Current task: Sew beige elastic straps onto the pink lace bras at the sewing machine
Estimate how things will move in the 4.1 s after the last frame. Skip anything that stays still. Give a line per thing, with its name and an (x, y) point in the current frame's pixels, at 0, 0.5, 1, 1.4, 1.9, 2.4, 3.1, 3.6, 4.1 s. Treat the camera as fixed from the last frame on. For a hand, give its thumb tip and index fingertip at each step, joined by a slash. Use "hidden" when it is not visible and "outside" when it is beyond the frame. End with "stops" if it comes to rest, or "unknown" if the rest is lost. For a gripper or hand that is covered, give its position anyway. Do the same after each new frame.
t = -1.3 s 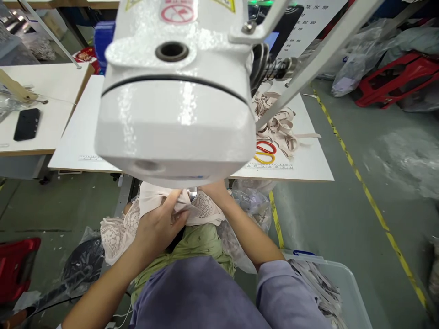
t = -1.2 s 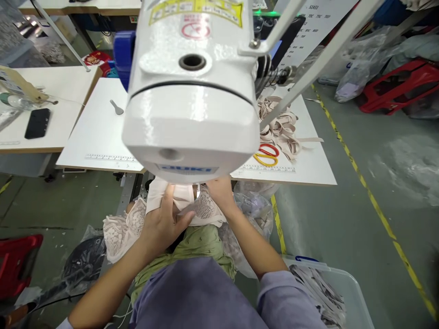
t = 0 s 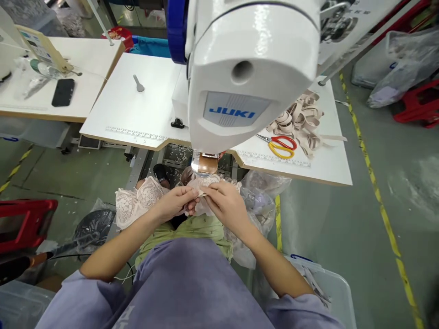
pink lace bra: (206, 187) (205, 185) (213, 190) (204, 193) (205, 192) (202, 191) (200, 189) (210, 191) (211, 206)
red and yellow scissors: (278, 145) (278, 145) (273, 141) (251, 210) (214, 214) (209, 216) (261, 171) (287, 132) (287, 132)
left hand: (201, 191)/(198, 206) (196, 193)/(196, 207) (194, 188)/(190, 201) (191, 188)/(190, 200) (189, 196)/(187, 204) (187, 189)/(184, 202) (182, 185)/(184, 197) (193, 195)/(191, 187) unknown
right hand: (207, 196)/(204, 193) (201, 196)/(195, 191) (281, 146)/(280, 137) (250, 207)/(251, 196) (215, 220)/(212, 208) (211, 226)/(208, 208) (251, 179)/(252, 169) (217, 181)/(220, 185) (223, 187)/(213, 184)

